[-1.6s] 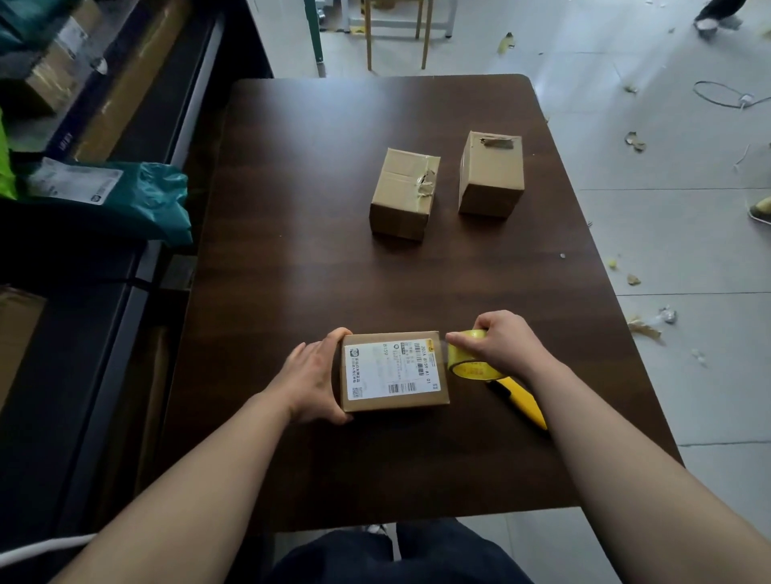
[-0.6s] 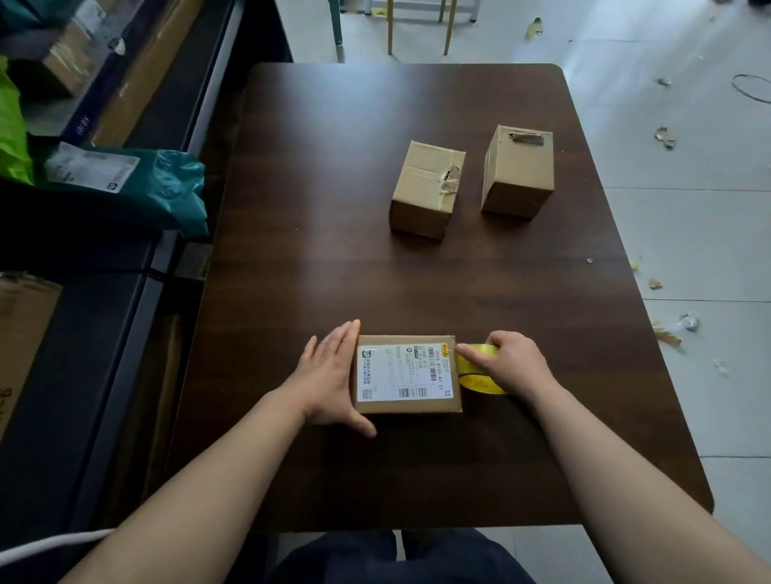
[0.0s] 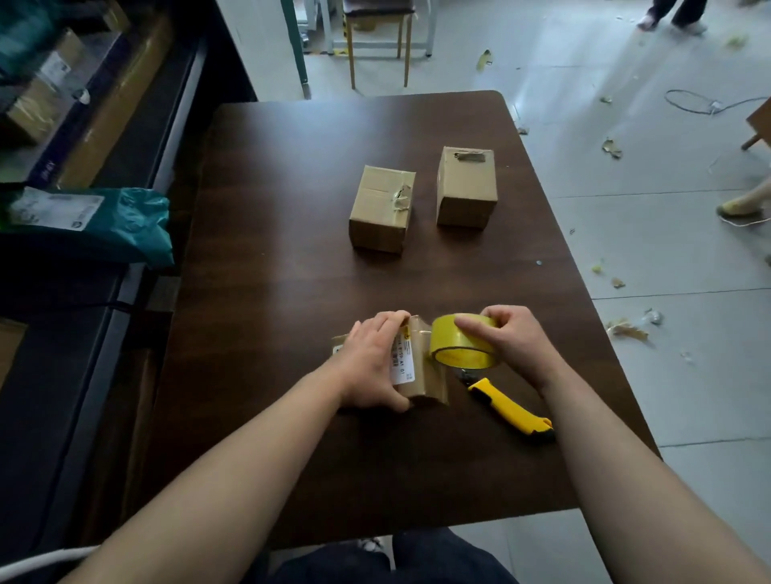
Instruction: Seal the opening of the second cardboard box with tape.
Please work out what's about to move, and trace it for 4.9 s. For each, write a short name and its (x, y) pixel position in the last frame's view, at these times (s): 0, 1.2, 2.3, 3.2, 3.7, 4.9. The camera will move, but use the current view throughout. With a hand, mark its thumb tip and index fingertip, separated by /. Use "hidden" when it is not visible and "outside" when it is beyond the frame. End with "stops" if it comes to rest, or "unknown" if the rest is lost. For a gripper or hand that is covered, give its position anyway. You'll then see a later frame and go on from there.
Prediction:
cardboard box with white shipping label: (404, 361) (401, 369) (361, 385) (393, 377) (378, 376) (375, 372)
yellow packing tape roll: (464, 342) (483, 339) (415, 367) (450, 349) (432, 355) (442, 352)
left hand: (412, 402)/(407, 309) (393, 418)/(374, 326) (355, 443)/(325, 330) (365, 420)/(356, 324) (344, 422)/(332, 336) (339, 414)/(332, 334)
right hand: (453, 319)/(475, 339) (464, 320)/(480, 327) (392, 351)/(413, 354) (427, 330)/(446, 340) (413, 328)/(447, 346) (416, 330)/(445, 341)

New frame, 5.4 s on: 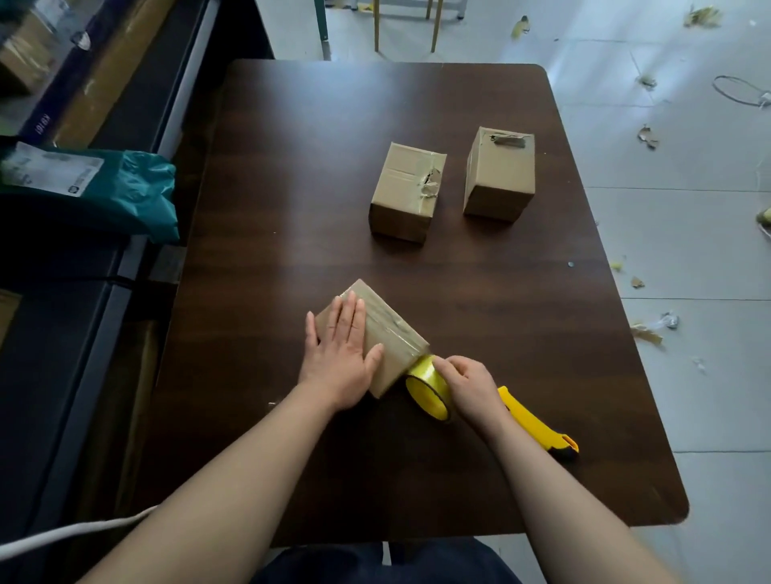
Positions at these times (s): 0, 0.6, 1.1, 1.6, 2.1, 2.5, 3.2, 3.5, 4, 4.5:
cardboard box with white shipping label: (376, 337) (373, 334) (367, 332) (367, 332) (367, 332) (367, 332) (398, 320) (400, 322) (406, 301) (406, 301)
yellow packing tape roll: (430, 389) (431, 416) (431, 417) (435, 415) (431, 413) (422, 410) (384, 439) (381, 412) (369, 366) (321, 340)
yellow and black utility knife: (532, 423) (532, 423) (532, 423) (501, 401) (486, 368) (480, 370) (535, 397) stops
left hand: (380, 339)/(359, 297) (373, 333)/(366, 291) (388, 394)/(371, 401) (420, 390)/(419, 384) (418, 379)/(416, 381) (410, 374)/(408, 374) (384, 386)/(372, 392) (378, 383)/(374, 396) (366, 353)/(359, 354) (295, 324)/(288, 317)
right hand: (433, 356)/(440, 384) (434, 412)/(435, 418) (430, 405)/(439, 397) (500, 414)/(500, 382) (478, 371)/(459, 361) (481, 373)/(470, 373) (435, 368)/(417, 341) (432, 363)/(413, 335) (388, 352)/(378, 331) (342, 328)/(352, 302)

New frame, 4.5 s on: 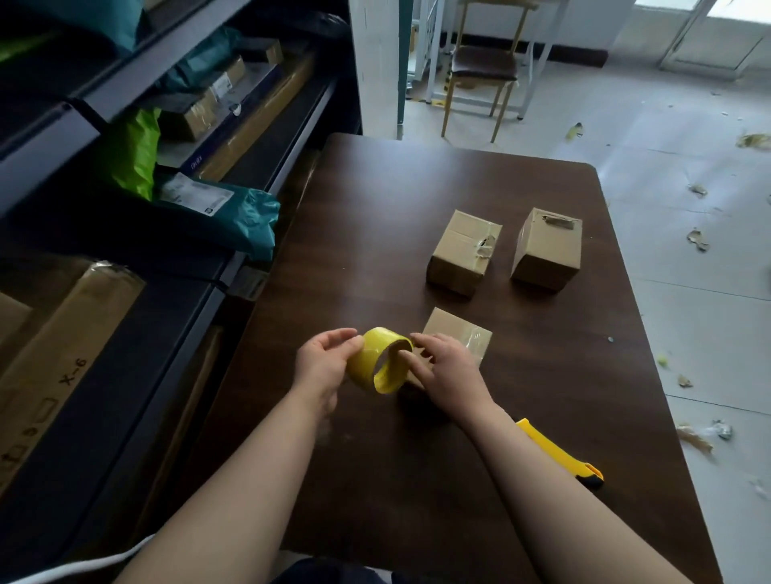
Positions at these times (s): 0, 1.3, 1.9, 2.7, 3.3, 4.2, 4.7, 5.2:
cardboard box with white shipping label: (455, 340) (442, 391) (452, 388) (446, 389) (447, 366) (440, 377) (440, 379) (446, 382)
yellow packing tape roll: (379, 360) (322, 373) stops
left hand: (361, 341)/(357, 333) (410, 393)/(385, 368) (435, 400)/(433, 360) (429, 399)/(399, 349) (403, 338)/(394, 331) (420, 425)/(426, 390) (403, 389)/(388, 364) (405, 354)/(405, 337)
right hand: (402, 350)/(411, 331) (483, 370)/(483, 361) (466, 400)/(470, 361) (474, 389)/(494, 372) (512, 354)/(497, 348) (450, 428)/(450, 384) (461, 411)/(484, 384) (449, 420)/(470, 415)

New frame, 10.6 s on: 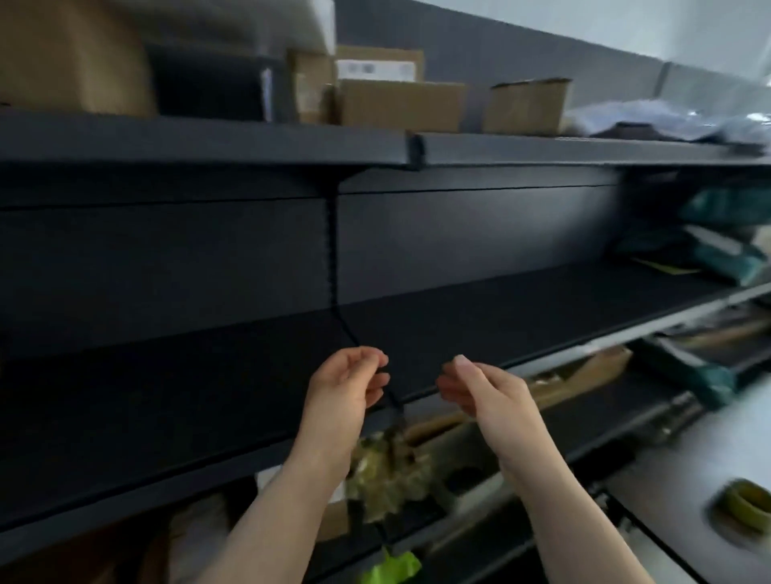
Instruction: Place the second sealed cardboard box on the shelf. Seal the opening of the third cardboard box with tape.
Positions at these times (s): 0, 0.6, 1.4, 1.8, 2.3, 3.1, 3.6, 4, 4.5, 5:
left hand: (373, 358)/(388, 359) outside outside outside outside outside outside outside outside outside
right hand: (457, 355)/(441, 372) outside outside outside outside outside outside outside outside outside

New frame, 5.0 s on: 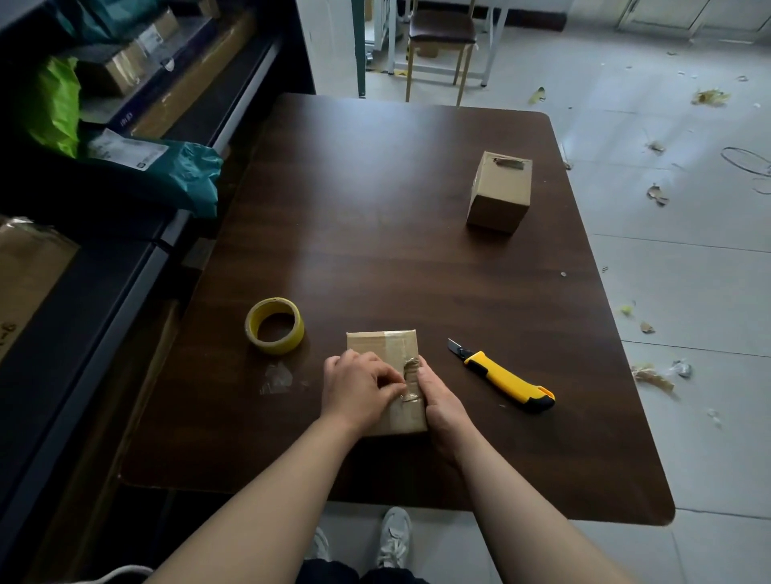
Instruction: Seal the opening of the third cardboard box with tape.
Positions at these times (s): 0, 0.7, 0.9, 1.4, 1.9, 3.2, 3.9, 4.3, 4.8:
left hand: (407, 376)/(402, 374) (414, 394)/(394, 365) (414, 396)/(394, 365) (403, 394)/(396, 369) (392, 398)/(387, 392) (392, 401)/(377, 397) (390, 419)/(387, 406) (398, 412)/(390, 396) (381, 400)/(380, 387)
right hand: (410, 367)/(407, 358) (409, 385)/(416, 352) (409, 364)/(403, 356) (412, 361)/(409, 363) (415, 389)/(417, 392) (412, 392)/(429, 381) (415, 385)/(426, 376) (402, 366)/(410, 355) (423, 379)/(422, 372)

